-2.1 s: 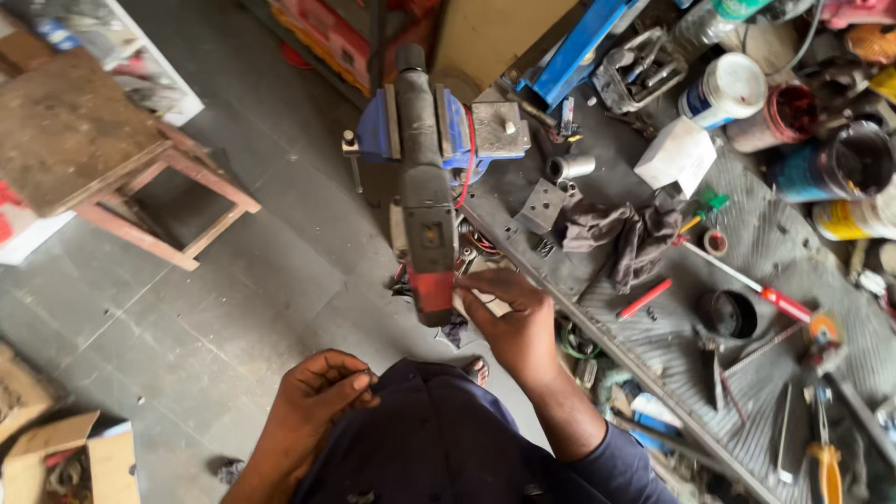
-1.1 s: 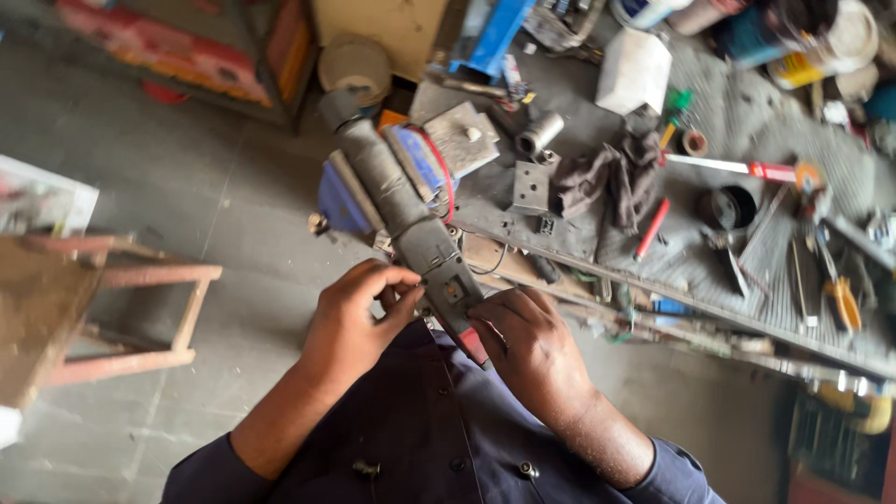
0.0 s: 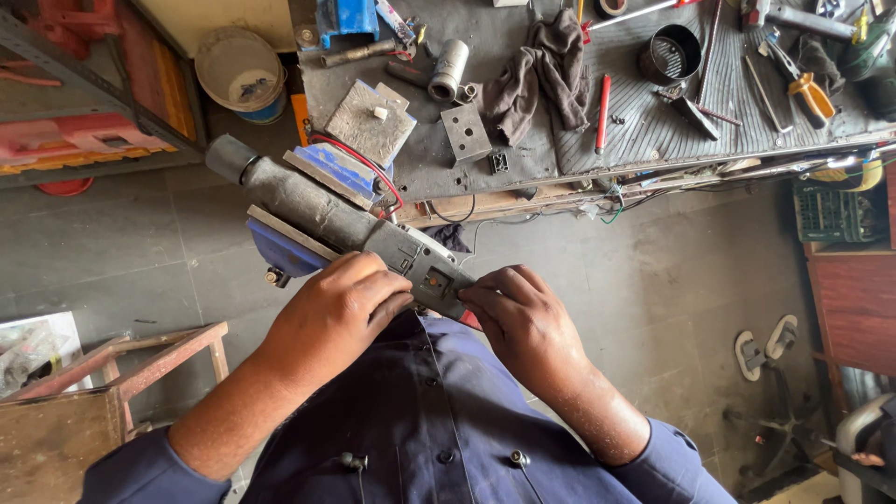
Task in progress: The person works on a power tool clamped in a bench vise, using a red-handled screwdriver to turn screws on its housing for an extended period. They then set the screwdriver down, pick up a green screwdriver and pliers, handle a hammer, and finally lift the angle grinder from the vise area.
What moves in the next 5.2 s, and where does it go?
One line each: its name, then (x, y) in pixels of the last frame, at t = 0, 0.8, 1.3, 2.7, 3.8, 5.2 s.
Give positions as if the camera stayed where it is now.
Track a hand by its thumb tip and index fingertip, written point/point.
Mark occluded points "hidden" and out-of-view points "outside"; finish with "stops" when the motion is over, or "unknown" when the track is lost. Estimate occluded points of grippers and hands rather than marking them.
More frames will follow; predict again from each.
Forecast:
left hand: (407, 305)/(401, 289) (384, 305)/(391, 287) (390, 302)/(379, 291) (349, 266)/(371, 248) (187, 271)/(185, 231) (321, 297)/(323, 290)
right hand: (474, 312)/(465, 294) (446, 310)/(463, 306) (454, 327)/(471, 309) (405, 315)/(452, 315) (379, 277)/(352, 252) (618, 4)/outside

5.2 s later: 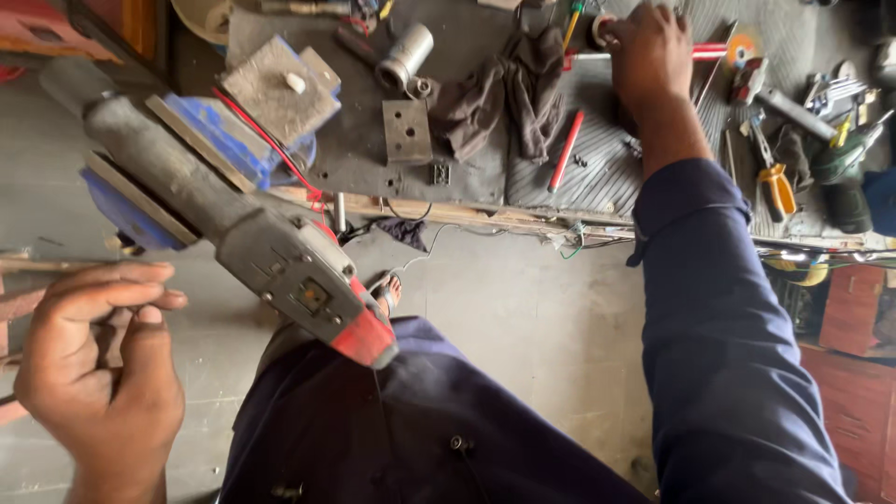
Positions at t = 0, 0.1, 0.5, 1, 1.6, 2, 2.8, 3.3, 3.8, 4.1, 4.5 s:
red-handled screwdriver: (696, 52) (697, 55) (711, 57) (730, 110) (227, 182) (270, 252) (305, 248) (206, 294) (232, 343) (144, 315) (326, 355)
left hand: (150, 301)/(148, 295) (175, 318)/(177, 313) (202, 350)/(216, 349) (319, 329)/(360, 222) unknown
right hand: (612, 39)/(612, 31) (601, 51)/(604, 42) (643, 37)/(629, 28) (617, 371)/(610, 354) (309, 311)/(291, 290) (293, 299)/(291, 277) (304, 289)/(311, 268) (275, 292)/(283, 260) (288, 295)/(275, 276) (291, 285)/(290, 255) (304, 296)/(319, 231)

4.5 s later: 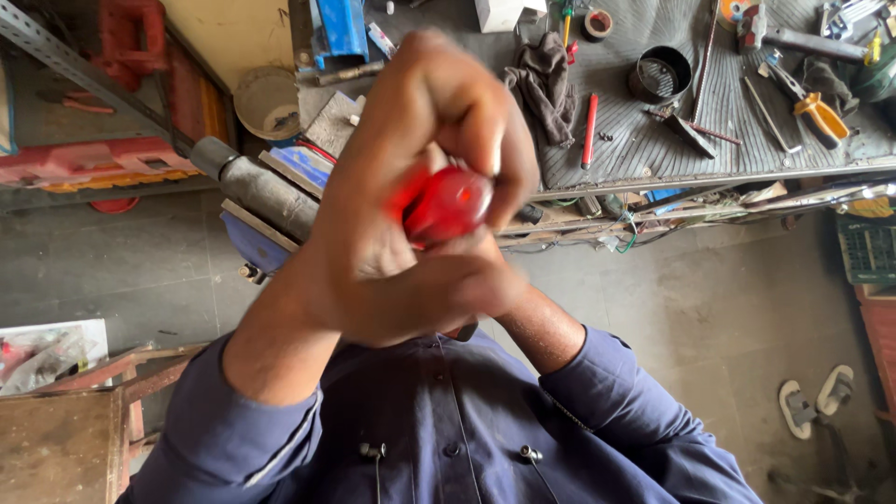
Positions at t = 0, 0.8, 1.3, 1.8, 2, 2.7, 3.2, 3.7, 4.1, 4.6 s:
red-handled screwdriver: (448, 207) (455, 238) (433, 245) (434, 224) (461, 295) (428, 199) (441, 205) (401, 237) (417, 211) (432, 187)
left hand: (419, 174)/(462, 170) (485, 181)/(513, 198) (481, 202)/(515, 193) (484, 171)/(494, 150) (500, 141)/(517, 217) (413, 114)/(450, 172) (462, 97)/(489, 198) (378, 183)/(433, 246) (446, 132)/(452, 224) (364, 286)/(355, 289)
right hand: (403, 256)/(406, 202) (398, 252)/(398, 205) (393, 255)/(396, 209) (394, 255)/(397, 210) (425, 251)/(431, 207) (407, 260)/(410, 218) (395, 255)/(399, 212) (441, 260)/(439, 223) (438, 319)/(444, 294) (439, 318)/(436, 299)

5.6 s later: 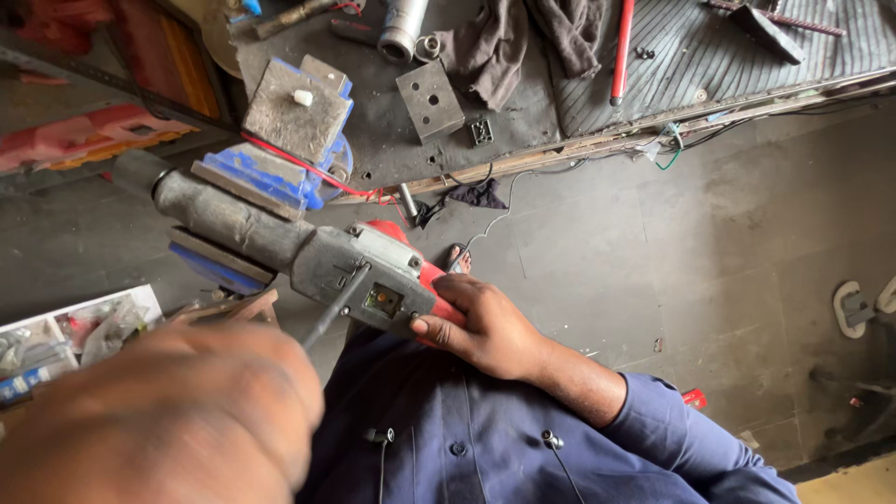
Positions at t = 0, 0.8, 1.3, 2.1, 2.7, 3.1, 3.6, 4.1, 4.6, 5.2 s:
red-handled screwdriver: (319, 329) outside outside outside outside outside outside (486, 413) (431, 432) (363, 456)
left hand: outside/(234, 473) outside/(222, 412) outside/(252, 474) outside/(301, 483) unknown
right hand: (418, 327)/(442, 312) (421, 324)/(422, 307) (420, 323)/(421, 308) (420, 324)/(413, 312) (468, 373)/(471, 330) (469, 439)/(486, 358) (439, 411)/(426, 357) (430, 356)/(412, 323) (412, 364)/(381, 332) (430, 345)/(407, 306)

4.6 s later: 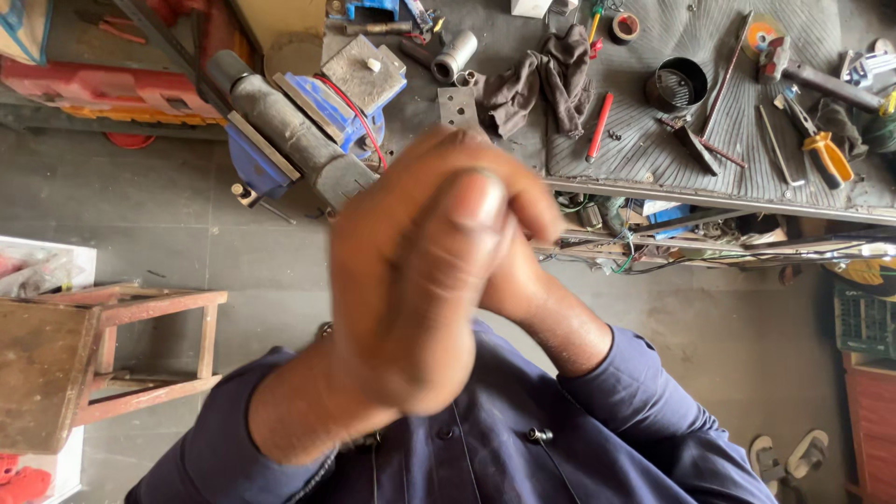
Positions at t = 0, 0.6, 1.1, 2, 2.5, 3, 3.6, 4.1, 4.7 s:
red-handled screwdriver: (451, 186) (404, 183) (467, 183) (474, 155) (460, 169) (457, 211) (441, 189) (451, 187) (447, 199)
left hand: (479, 232)/(484, 220) (541, 35)/(540, 106) (479, 190)/(485, 155) (456, 158)/(478, 135) (435, 128)/(473, 141) (469, 141)/(504, 167) (509, 147)/(529, 143) (481, 167)/(469, 138) (489, 118)/(506, 123)
right hand: (409, 244)/(398, 200) (425, 239)/(420, 196) (428, 215)/(430, 162) (450, 197)/(446, 147) (432, 230)/(428, 199) (423, 233)/(425, 196) (433, 233)/(430, 197) (429, 233)/(421, 199) (422, 234)/(418, 205)

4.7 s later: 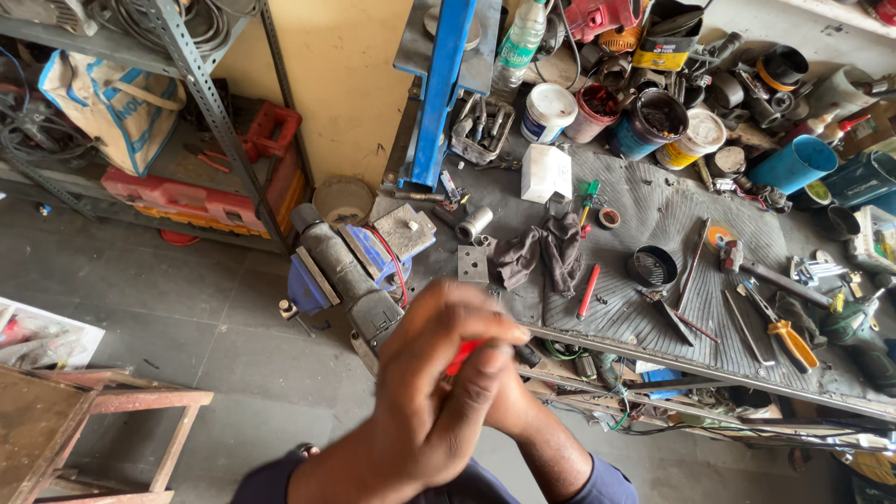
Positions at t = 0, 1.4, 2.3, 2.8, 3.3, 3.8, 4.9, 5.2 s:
red-handled screwdriver: (461, 357) hidden hidden hidden hidden (501, 319) (449, 301) (422, 315)
left hand: (500, 341)/(509, 332) (479, 340)/(490, 350) (493, 337)/(492, 360) (524, 342)/(504, 370) (456, 367)/(443, 389) (476, 356)/(504, 296) (430, 342)/(456, 282) (384, 346)/(391, 272)
right hand: (432, 375)/(432, 349) (457, 348)/(448, 326) (433, 378)/(426, 347) (423, 389)/(422, 368) (428, 399)/(428, 372) (418, 374)/(422, 349) (396, 337)/(412, 299) (434, 333)/(440, 295)

